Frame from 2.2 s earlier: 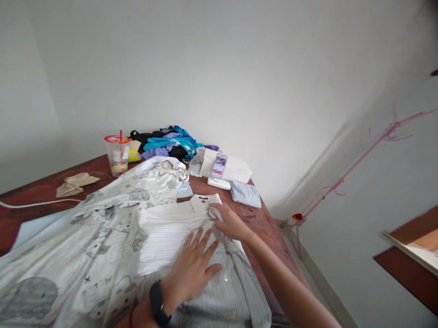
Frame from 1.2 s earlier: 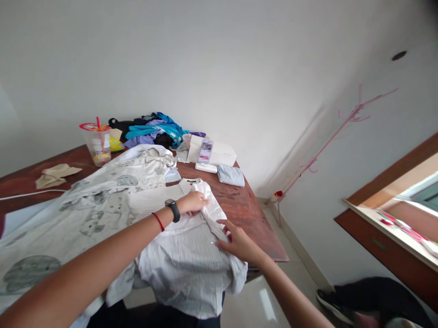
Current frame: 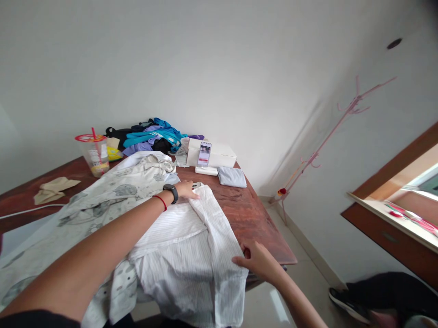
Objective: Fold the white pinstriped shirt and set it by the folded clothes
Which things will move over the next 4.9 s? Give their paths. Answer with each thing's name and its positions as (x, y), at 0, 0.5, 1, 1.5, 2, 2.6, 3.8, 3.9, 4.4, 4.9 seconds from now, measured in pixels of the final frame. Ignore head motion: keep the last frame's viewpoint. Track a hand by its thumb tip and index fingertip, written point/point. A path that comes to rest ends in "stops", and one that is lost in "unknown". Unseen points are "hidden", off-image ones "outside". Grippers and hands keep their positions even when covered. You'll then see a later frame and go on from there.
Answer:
white pinstriped shirt: (192, 253) (194, 253) (204, 245) (209, 222) (209, 222) (211, 222) (219, 216) stops
left hand: (200, 198)/(194, 183) (197, 198)/(189, 182) (191, 187)/(186, 174) (169, 177)/(162, 166) (144, 228)/(164, 210) (146, 211)/(154, 210) (181, 178)/(184, 175) (180, 179)/(185, 175) (202, 201)/(195, 187) (202, 204)/(207, 187)
right hand: (236, 259)/(245, 258) (237, 266)/(241, 262) (251, 237)/(253, 248) (233, 192)/(232, 193) (244, 231)/(243, 218) (256, 283)/(256, 256) (277, 219)/(275, 227) (275, 221)/(275, 231) (273, 221)/(271, 227) (268, 219)/(273, 218)

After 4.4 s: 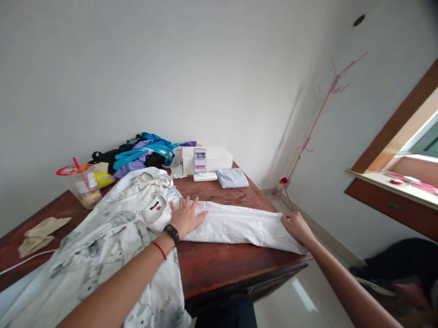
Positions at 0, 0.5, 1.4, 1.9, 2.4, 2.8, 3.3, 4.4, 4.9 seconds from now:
white pinstriped shirt: (229, 224) (226, 224) (227, 226) (207, 224) (204, 213) (200, 212) (210, 214) (217, 208) (230, 216)
left hand: (207, 212)/(197, 198) (208, 216)/(210, 196) (203, 203)/(209, 197) (193, 192)/(206, 203) (199, 205)/(200, 202) (191, 197)/(193, 190) (193, 203)/(193, 191) (210, 188)/(206, 174) (243, 199)/(239, 188)
right hand: (284, 216)/(283, 224) (279, 216)/(283, 213) (264, 198)/(260, 192) (198, 200)/(202, 199) (193, 260)/(186, 256) (199, 228)/(202, 212) (220, 222)/(221, 205) (221, 223)/(219, 208) (250, 220)/(250, 206)

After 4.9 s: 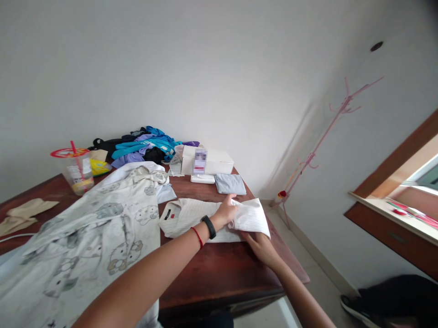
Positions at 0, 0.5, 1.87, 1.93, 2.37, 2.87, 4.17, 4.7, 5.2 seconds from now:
white pinstriped shirt: (222, 223) (220, 221) (227, 220) (227, 219) (219, 218) (204, 225) (193, 226) (198, 235) (205, 233)
left hand: (238, 207)/(236, 195) (235, 213)/(234, 195) (230, 224)/(230, 211) (230, 224)/(230, 211) (222, 225)/(225, 212) (205, 239)/(206, 226) (186, 211)/(191, 196) (190, 262)/(194, 215) (173, 240)/(200, 227)
right hand: (243, 230)/(244, 216) (246, 245)/(248, 238) (259, 217)/(257, 213) (258, 217)/(255, 213) (244, 199)/(242, 181) (195, 206)/(189, 194) (194, 202)/(187, 198) (192, 213)/(193, 202) (204, 211)/(207, 215)

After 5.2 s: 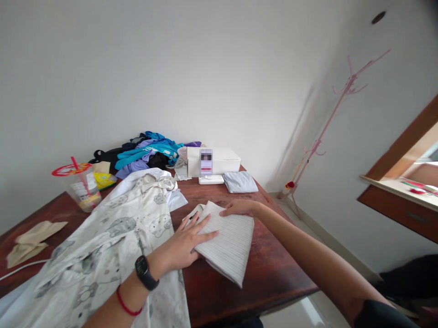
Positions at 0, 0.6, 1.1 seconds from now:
white pinstriped shirt: (224, 239) (249, 206) (244, 181)
left hand: (193, 250)/(219, 233) (201, 239)/(210, 224) (204, 246)/(211, 230)
right hand: (220, 215)/(223, 219) (254, 192)/(247, 194) (248, 173)/(248, 178)

